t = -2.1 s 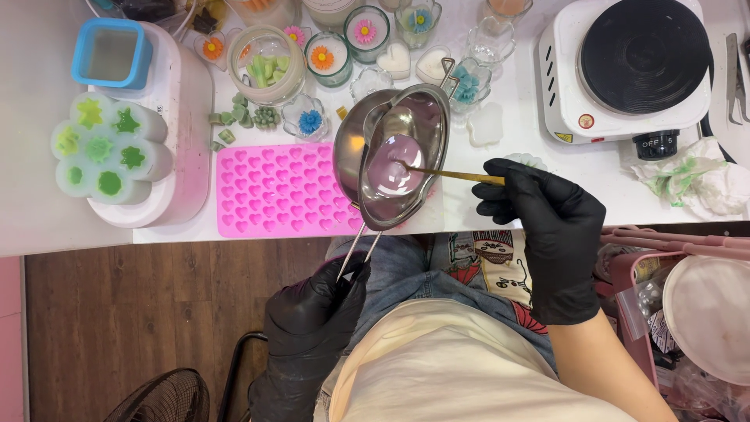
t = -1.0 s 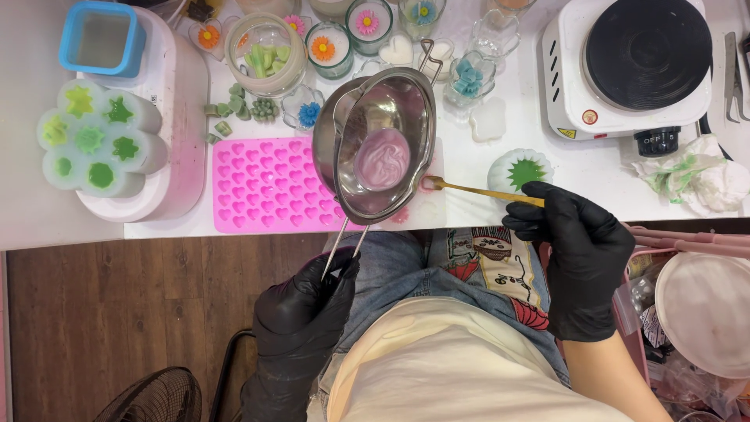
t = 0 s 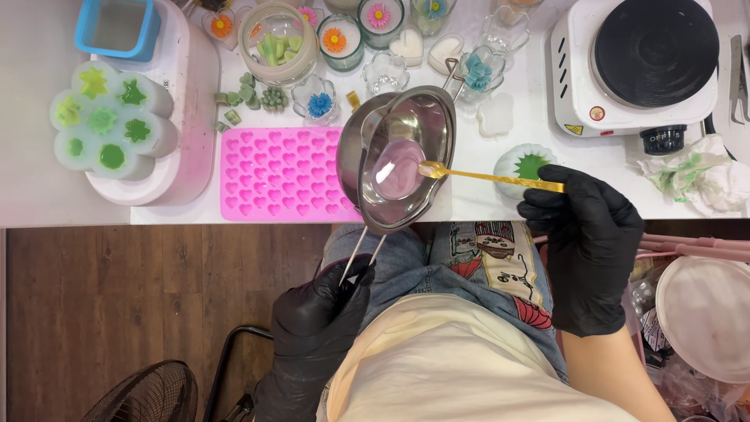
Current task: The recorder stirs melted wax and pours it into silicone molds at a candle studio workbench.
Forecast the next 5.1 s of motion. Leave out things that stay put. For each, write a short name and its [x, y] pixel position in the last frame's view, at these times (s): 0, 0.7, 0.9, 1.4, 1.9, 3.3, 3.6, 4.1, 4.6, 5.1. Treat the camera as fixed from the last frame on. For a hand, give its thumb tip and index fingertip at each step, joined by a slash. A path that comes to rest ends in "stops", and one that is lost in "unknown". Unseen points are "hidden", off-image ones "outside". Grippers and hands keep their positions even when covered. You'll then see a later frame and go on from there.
steel melting pot with wire handle: [396, 157] [402, 168] [403, 168] [407, 166] [404, 166] [398, 164] [390, 161] [393, 164] [391, 161] [419, 128]
long gold stirring spoon: [492, 177] [471, 181] [469, 180] [468, 180] [468, 180] [469, 178] [472, 179] [472, 179] [479, 188] [485, 164]
left hand: [365, 284]/[360, 262] [363, 290]/[361, 262] [363, 289]/[360, 264] [363, 289]/[361, 259] [364, 288]/[362, 261] [362, 288]/[359, 263] [353, 293]/[350, 269] [357, 292]/[355, 268] [352, 292]/[351, 270] [378, 257]/[380, 244]
right hand: [582, 189]/[560, 175] [547, 191]/[527, 176] [541, 195]/[522, 179] [536, 196]/[519, 180] [536, 195]/[520, 181] [539, 193]/[523, 178] [544, 192]/[528, 176] [547, 192]/[528, 178] [561, 199]/[543, 182] [572, 200]/[560, 175]

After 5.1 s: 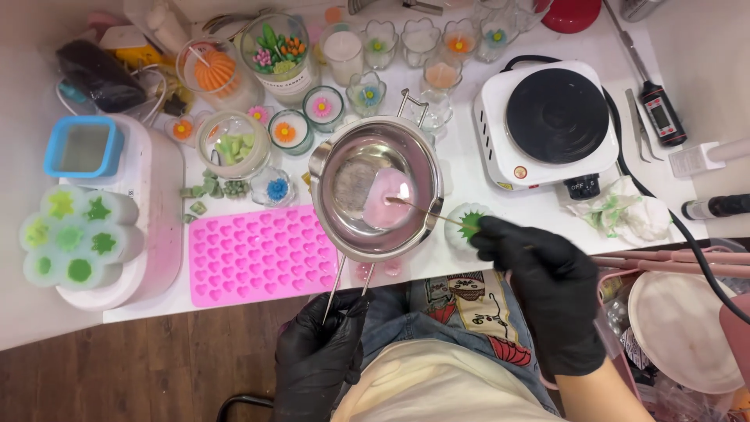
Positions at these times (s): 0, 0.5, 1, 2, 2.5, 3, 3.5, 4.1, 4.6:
steel melting pot with wire handle: [377, 189] [317, 183] [266, 202] [419, 183] [512, 192] [504, 203] stops
long gold stirring spoon: [436, 216] [379, 204] [335, 215] [471, 218] [544, 224] [576, 228] stops
small translucent silicone mold: [434, 173] [434, 173] [454, 161] hidden hidden hidden hidden hidden [528, 236]
left hand: [357, 314]/[358, 300] [316, 324]/[320, 306] [281, 345]/[285, 327] [383, 319]/[383, 306] [448, 306]/[457, 280] [445, 311]/[454, 286] [443, 312]/[454, 283] stops
right hand: [514, 239]/[502, 217] [470, 187]/[466, 168] [454, 183]/[462, 158] [535, 242]/[549, 202] [572, 267]/[581, 238] [620, 259]/[606, 233] [632, 267]/[621, 241] [628, 265]/[616, 240] [624, 265]/[614, 241]

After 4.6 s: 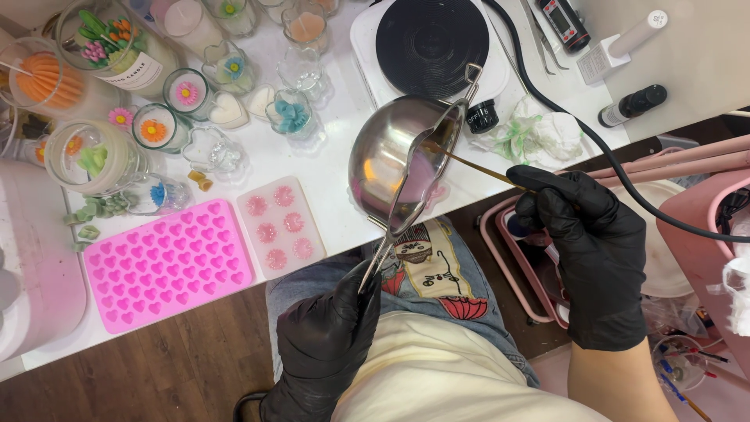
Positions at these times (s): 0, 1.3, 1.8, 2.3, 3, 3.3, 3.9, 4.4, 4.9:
steel melting pot with wire handle: [404, 163] [405, 161] [394, 158] [388, 154] [393, 159] [375, 154] [231, 227] [198, 271] [202, 278]
long gold stirring spoon: [490, 172] [490, 174] [489, 169] [480, 171] [518, 182] [518, 178] [318, 218] [270, 250] [273, 247]
left hand: [370, 290]/[369, 259] [369, 293]/[368, 262] [363, 296]/[357, 270] [356, 298]/[353, 270] [358, 298]/[353, 274] [351, 315]/[348, 287] [244, 374]/[256, 352] [238, 385]/[219, 373] [240, 390]/[221, 379]
right hand: [542, 200]/[531, 174] [541, 201]/[529, 175] [551, 198]/[540, 171] [550, 210]/[548, 192] [578, 197]/[567, 185] [595, 193]/[578, 181] [367, 223]/[362, 203] [312, 250]/[307, 226] [315, 246]/[309, 224]

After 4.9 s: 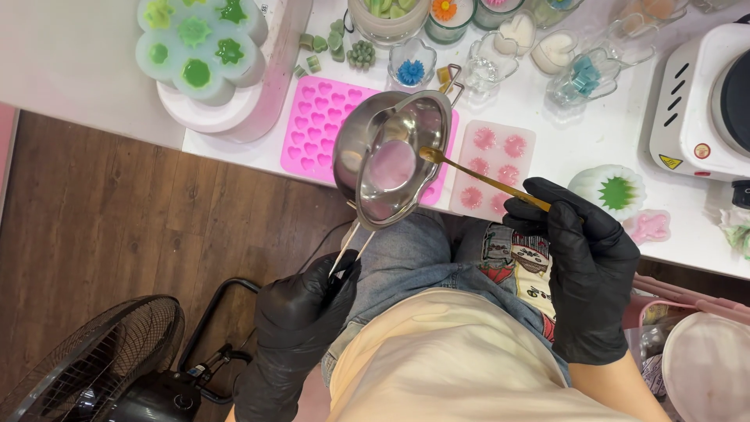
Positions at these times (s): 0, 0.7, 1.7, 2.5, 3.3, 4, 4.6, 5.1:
steel melting pot with wire handle: [393, 156] [404, 158] [411, 157] [412, 155] [409, 153] [408, 152] [407, 151] [412, 143]
left hand: [352, 276]/[349, 256] [356, 275]/[347, 252] [356, 274]/[351, 246] [357, 272]/[352, 242] [357, 274]/[351, 248] [355, 278]/[350, 251] [355, 276]/[351, 250] [360, 262]/[355, 239]
right hand: [562, 211]/[547, 187] [559, 213]/[545, 189] [552, 212]/[537, 188] [551, 212]/[536, 187] [552, 210]/[537, 184] [550, 205]/[535, 179] stops

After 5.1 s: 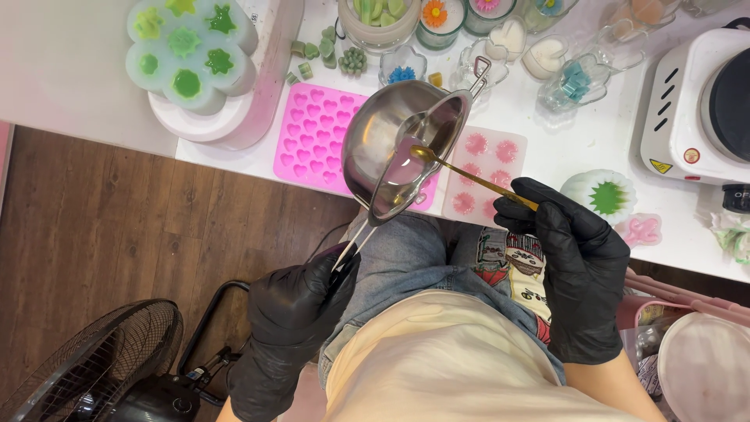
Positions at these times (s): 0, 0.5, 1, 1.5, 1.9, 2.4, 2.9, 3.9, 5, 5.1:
steel melting pot with wire handle: [403, 148] [407, 147] [410, 146] [407, 146] [403, 145] [405, 146] [406, 143] [408, 138] stops
left hand: [351, 269]/[345, 246] [351, 264]/[346, 238] [351, 265]/[346, 232] [350, 265]/[347, 240] [349, 269]/[343, 241] [350, 271]/[344, 246] [349, 270]/[344, 242] [351, 254]/[351, 222] [349, 253]/[348, 216] [350, 253]/[349, 216]

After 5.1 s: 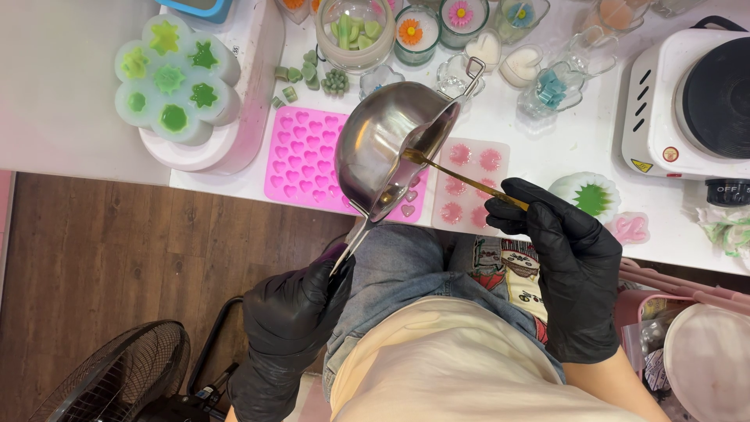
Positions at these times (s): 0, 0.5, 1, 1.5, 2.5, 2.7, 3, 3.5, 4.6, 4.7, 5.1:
left hand: [342, 269]/[337, 234] [343, 270]/[339, 239] [344, 272]/[341, 244] [343, 272]/[340, 245] [351, 257]/[349, 234] [350, 254]/[347, 230] [351, 253]/[348, 228] [350, 253]/[347, 229] stops

